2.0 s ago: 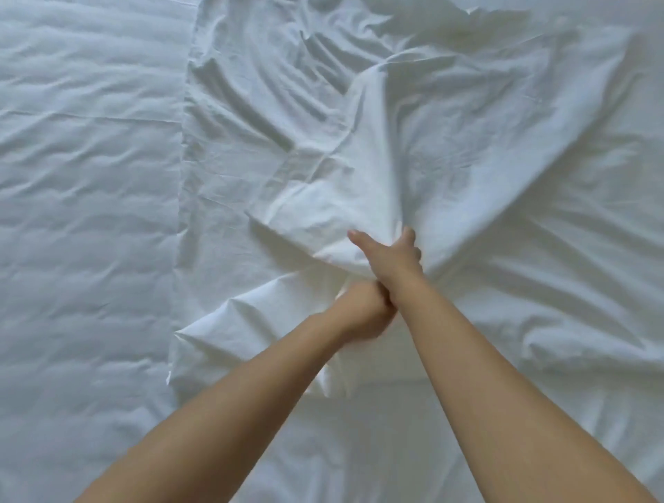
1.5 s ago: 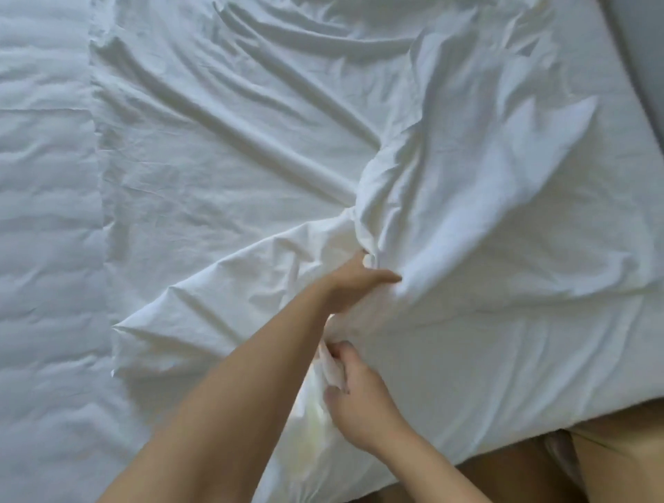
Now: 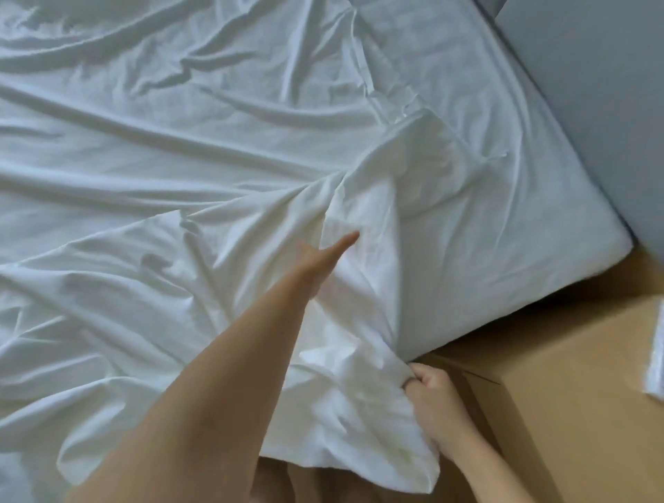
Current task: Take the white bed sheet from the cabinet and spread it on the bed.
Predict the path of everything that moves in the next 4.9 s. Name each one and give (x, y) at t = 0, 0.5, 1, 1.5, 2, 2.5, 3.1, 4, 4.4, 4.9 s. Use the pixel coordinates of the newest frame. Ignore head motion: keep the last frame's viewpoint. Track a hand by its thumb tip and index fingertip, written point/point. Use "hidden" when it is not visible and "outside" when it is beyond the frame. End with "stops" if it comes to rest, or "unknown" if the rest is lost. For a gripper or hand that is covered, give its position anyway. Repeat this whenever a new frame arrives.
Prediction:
white bed sheet: (228, 218) (260, 173) (333, 153) (359, 155) (370, 144) (343, 143) (340, 153) (457, 108) (451, 125) (416, 97)
left hand: (362, 239)/(316, 243) (433, 318)/(417, 315) (461, 202)/(460, 205) (465, 228)/(480, 232) (407, 182)/(431, 173) (409, 183)/(416, 188) (444, 177)/(415, 171) (591, 78)/(591, 99) (559, 172)/(522, 173) (483, 121)/(481, 106)
right hand: (393, 381)/(385, 397) (437, 231)/(434, 229) (481, 249)/(465, 264) (482, 200)/(479, 211) (488, 199)/(490, 209) (469, 190)/(478, 193) (469, 163)/(463, 177) (618, 152)/(616, 158) (592, 199)/(591, 207) (512, 138)/(521, 131)

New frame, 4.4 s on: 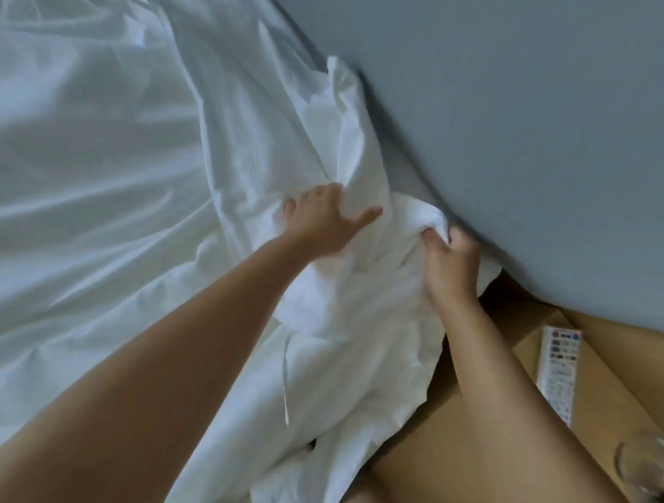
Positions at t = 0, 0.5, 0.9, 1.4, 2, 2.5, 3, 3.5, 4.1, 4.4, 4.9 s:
white bed sheet: (187, 197) (114, 171) (41, 141) outside outside (68, 106) outside outside outside outside outside
left hand: (373, 208)/(339, 206) (249, 157)/(246, 126) (190, 98)/(191, 122) outside outside outside outside outside outside outside (31, 185)/(38, 199)
right hand: (428, 230)/(426, 246) (292, 177)/(312, 151) (178, 166)/(176, 177) outside/(30, 272) (17, 184)/(16, 179) (48, 9)/outside outside outside (22, 28)/outside (17, 6)/outside (32, 238)/(47, 212)

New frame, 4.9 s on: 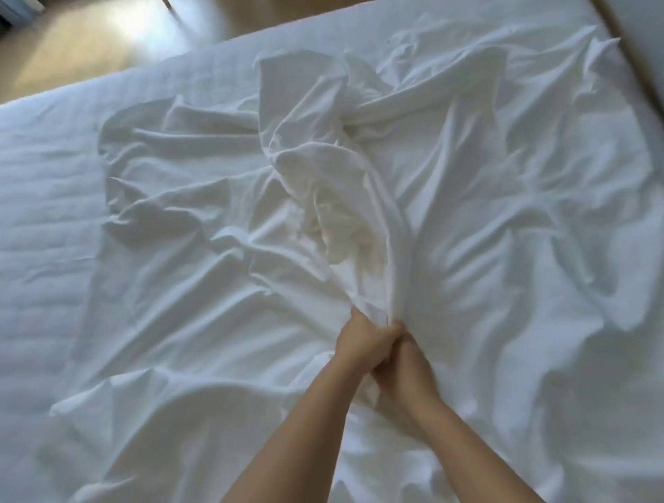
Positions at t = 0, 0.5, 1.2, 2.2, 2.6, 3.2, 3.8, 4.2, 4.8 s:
white bed sheet: (363, 259) (332, 329) outside outside outside outside outside outside outside
left hand: (404, 320)/(378, 312) (267, 455)/(275, 437) outside unknown
right hand: (366, 354)/(380, 329) outside/(337, 492) outside unknown

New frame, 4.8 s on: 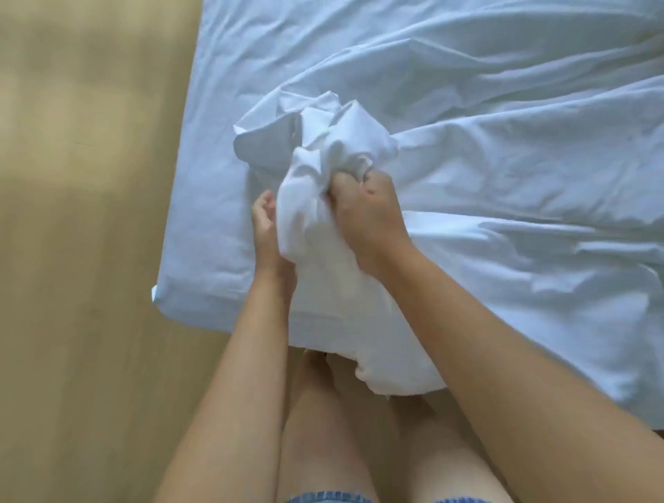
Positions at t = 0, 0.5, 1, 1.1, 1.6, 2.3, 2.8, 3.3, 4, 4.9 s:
white bed sheet: (488, 187) (375, 185) (379, 238) (390, 259) (263, 186) (395, 179) (358, 17) outside outside outside
left hand: (281, 196)/(295, 197) (98, 161)/(110, 157) (201, 290)/(244, 252) (218, 311)/(246, 301) (59, 126)/(89, 125) (335, 104)/(320, 107) outside outside outside outside
right hand: (332, 184)/(335, 200) (178, 260)/(250, 214) (245, 264)/(228, 256) (266, 270)/(250, 261) (109, 224)/(170, 195) (283, 108)/(332, 124) outside outside outside outside

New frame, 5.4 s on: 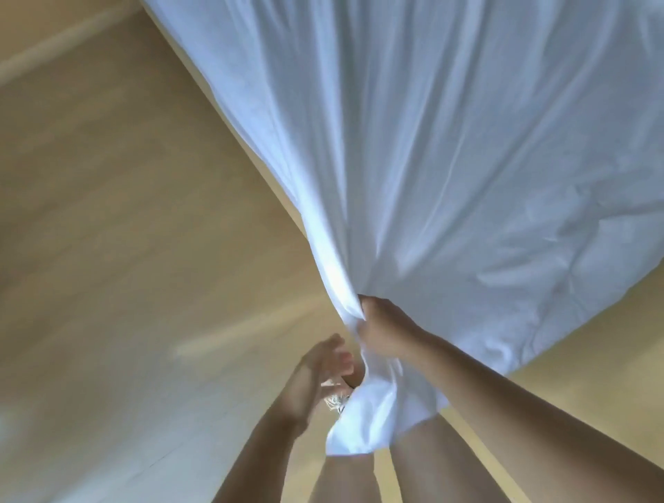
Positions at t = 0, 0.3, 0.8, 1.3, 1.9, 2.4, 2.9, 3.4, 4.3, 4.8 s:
white bed sheet: (446, 156) (444, 126) (441, 122) (453, 175) (445, 26) (366, 7) (375, 45) (353, 1) outside outside
left hand: (343, 334)/(358, 344) (316, 184)/(320, 197) (278, 154)/(280, 144) (369, 218)/(368, 215) (380, 180)/(388, 172) (296, 125)/(301, 130) (311, 115)/(312, 119) (307, 64)/(295, 74) (400, 84)/(392, 52) (358, 15)/outside
right hand: (363, 322)/(347, 309) (350, 304)/(347, 291) (345, 239)/(374, 224) (469, 324)/(494, 375) (424, 105)/(420, 115) (369, 163)/(368, 157) (357, 121)/(362, 142) (302, 59)/(307, 65) (455, 30)/(458, 83) outside

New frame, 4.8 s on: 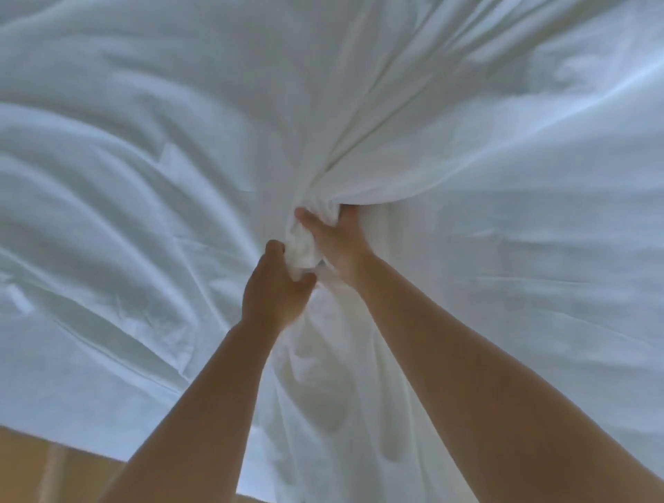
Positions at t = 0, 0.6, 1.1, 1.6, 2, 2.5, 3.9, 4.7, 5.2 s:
white bed sheet: (270, 145) (206, 197) (130, 222) (83, 237) (51, 235) (24, 239) outside (105, 141) (240, 69)
left hand: (313, 268)/(288, 256) (216, 314)/(212, 322) (74, 323)/(74, 328) (69, 330)/(79, 339) (25, 371)/(30, 385) outside outside (161, 286)/(154, 199) (255, 176)/(242, 109)
right hand: (295, 215)/(313, 211) (220, 313)/(309, 292) (115, 298)/(193, 276) (39, 322)/(115, 327) (50, 321)/(94, 326) outside outside (231, 237)/(294, 278) (304, 101)/(374, 143)

